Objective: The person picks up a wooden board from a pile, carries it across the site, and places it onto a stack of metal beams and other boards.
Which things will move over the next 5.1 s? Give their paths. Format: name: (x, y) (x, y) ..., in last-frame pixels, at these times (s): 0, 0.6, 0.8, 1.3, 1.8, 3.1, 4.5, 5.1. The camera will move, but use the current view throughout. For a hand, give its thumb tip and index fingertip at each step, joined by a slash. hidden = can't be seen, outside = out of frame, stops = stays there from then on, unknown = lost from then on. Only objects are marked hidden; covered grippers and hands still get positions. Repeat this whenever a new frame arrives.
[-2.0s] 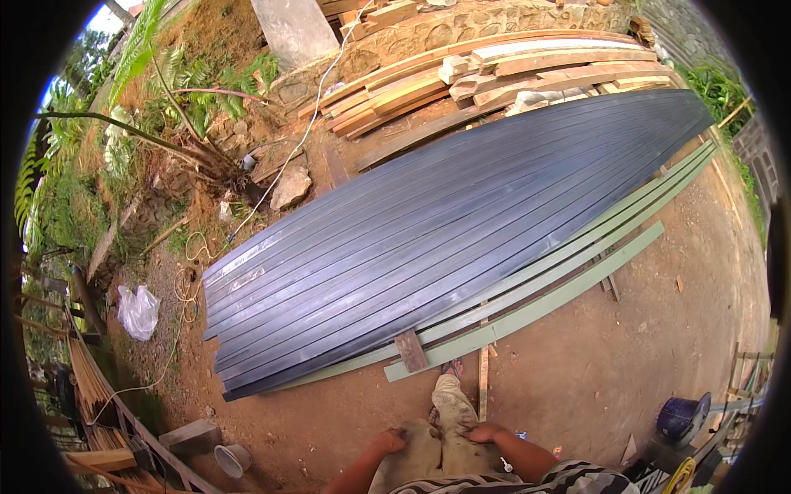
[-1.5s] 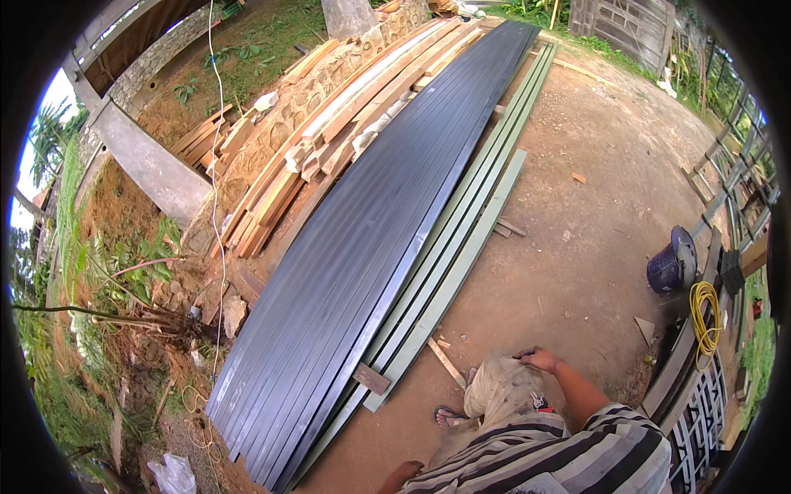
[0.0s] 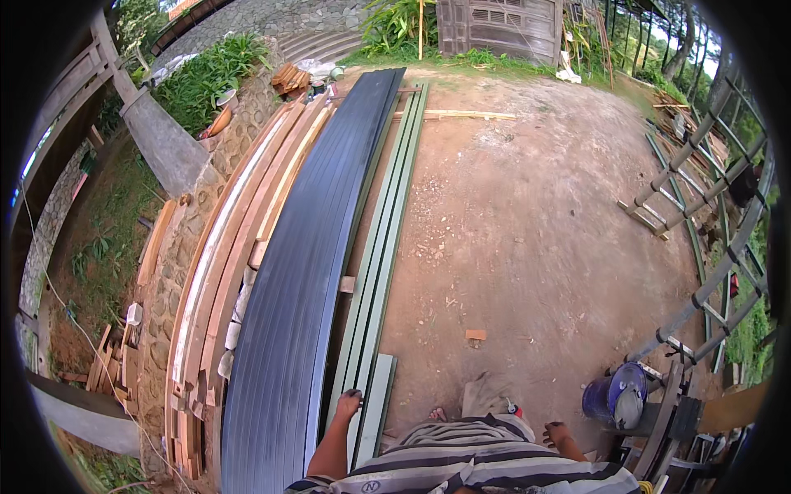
dark blue-grey metal beam: (337, 259) (337, 259) (337, 259) (337, 259) (337, 259) (337, 259) (337, 259) (402, 57)
left hand: (361, 395)/(361, 392) (428, 250)/(426, 255) (411, 250)/(411, 255) (420, 162)/(421, 167) (445, 108)/(445, 112) (427, 60)/(426, 63) (448, 63)/(448, 67) (447, 63)/(448, 67)
right hand: (544, 426)/(542, 429) (554, 257)/(554, 262) (540, 189)/(541, 192) (527, 165)/(528, 171) (539, 152)/(540, 155) (497, 76)/(498, 77) (407, 76)/(401, 75) (405, 75)/(400, 74)

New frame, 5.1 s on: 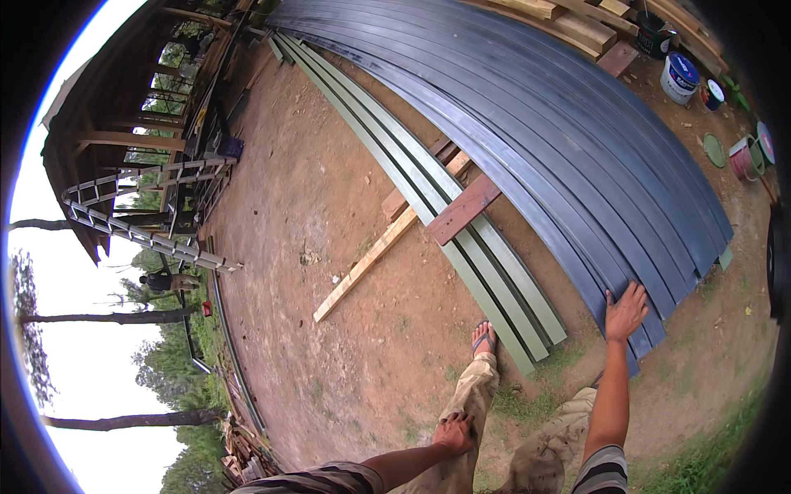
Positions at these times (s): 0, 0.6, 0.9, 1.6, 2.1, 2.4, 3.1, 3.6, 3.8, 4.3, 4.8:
dark blue-grey metal beam: (501, 179) (468, 190) (496, 224) (443, 200) stops
dark blue-grey metal beam: (515, 177) (515, 177) (515, 177) (515, 177) (529, 214) (505, 211) (488, 190) (472, 180) (470, 181) (462, 187) (486, 197)
right hand: (614, 293)/(635, 282) (571, 327)/(585, 316) (562, 338)/(577, 324) (668, 301)/(674, 307) (626, 344)/(642, 345) (610, 355)/(633, 352) (559, 361)/(576, 352) (606, 353)/(601, 355) (605, 354)/(605, 357) (590, 365)/(585, 365) (602, 361)/(600, 359)

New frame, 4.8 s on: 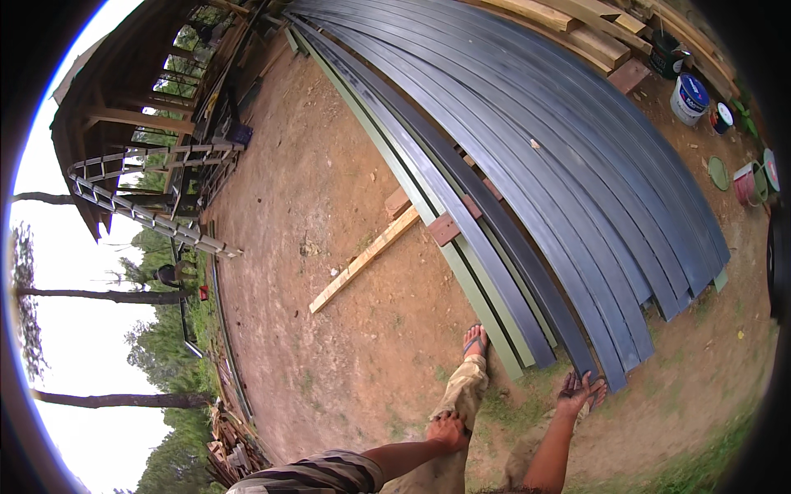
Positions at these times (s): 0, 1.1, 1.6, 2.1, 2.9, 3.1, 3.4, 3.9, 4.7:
dark blue-grey metal beam: (486, 204) (450, 195) (403, 220) (440, 205) (457, 201) (466, 203) (457, 189) stops
right hand: (590, 372)/(588, 370) (594, 463)/(590, 454) (551, 473)/(541, 466) (526, 444)/(526, 423) (545, 360)/(562, 346) (556, 357)/(571, 349) (568, 359)/(587, 345) (520, 379)/(529, 370) (513, 357)/(528, 345)

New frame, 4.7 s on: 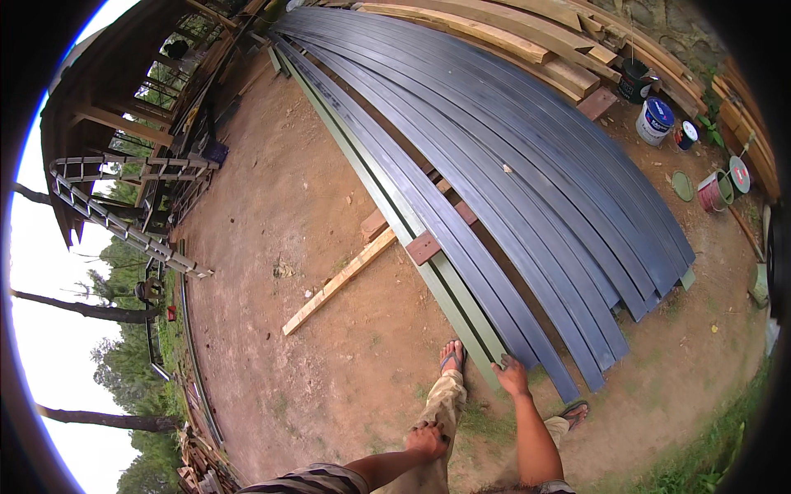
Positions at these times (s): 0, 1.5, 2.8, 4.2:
left hand: (447, 438)/(441, 427) (434, 483)/(432, 476) (695, 375)/(685, 384) (748, 215)/(740, 220)
right hand: (494, 366)/(507, 355) outside unknown

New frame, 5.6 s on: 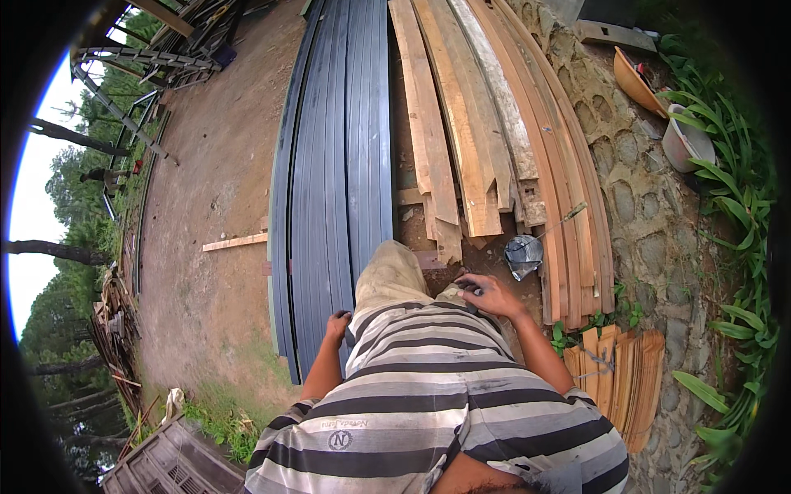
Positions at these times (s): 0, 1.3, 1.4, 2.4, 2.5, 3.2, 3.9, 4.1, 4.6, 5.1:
long brown wooden board: (423, 117) (435, 142) (434, 135) (498, 99) (485, 100) (447, 100) (447, 93) (447, 91) (444, 82) (445, 82)
left hand: (349, 312)/(350, 311) (386, 207)/(387, 212) (390, 204)/(391, 209) (509, 132)/(496, 140) (509, 136)/(493, 143) (464, 163)/(447, 150) (402, 196)/(395, 192) (411, 204)/(405, 201) (389, 206)/(383, 204) (355, 206)/(354, 211)
right hand: (463, 295)/(462, 284) (466, 256)/(458, 266) (465, 257)/(458, 269) (547, 232)/(559, 246) (541, 223)/(560, 229) (465, 233)/(491, 229) (459, 212)/(486, 192) (461, 214)/(488, 192) (464, 213)/(488, 187) (492, 211)/(507, 217)

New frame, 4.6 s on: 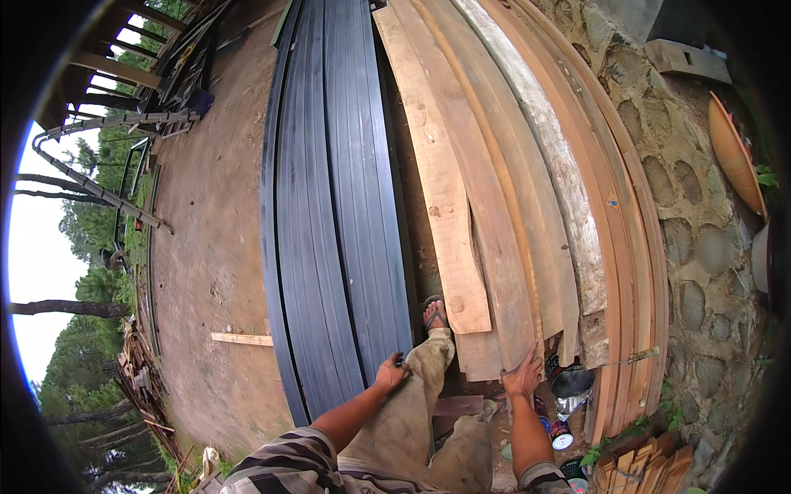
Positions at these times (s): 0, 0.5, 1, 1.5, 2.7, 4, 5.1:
long brown wooden board: (477, 167) (460, 110) (460, 110) (460, 110) (460, 110) (416, 39) (420, 42)
left hand: (408, 364)/(400, 353) (365, 359)/(364, 359) (375, 336)/(377, 339) (306, 278)/(322, 300) (253, 32)/(259, 37) (397, 15)/(397, 28) (410, 12)/(396, 17)
right hand: (507, 373)/(542, 341) (544, 382)/(561, 378) (541, 297)/(545, 293) (519, 245)/(523, 246) (373, 103)/(378, 111) (465, 89)/(455, 111) (461, 83)/(453, 108)

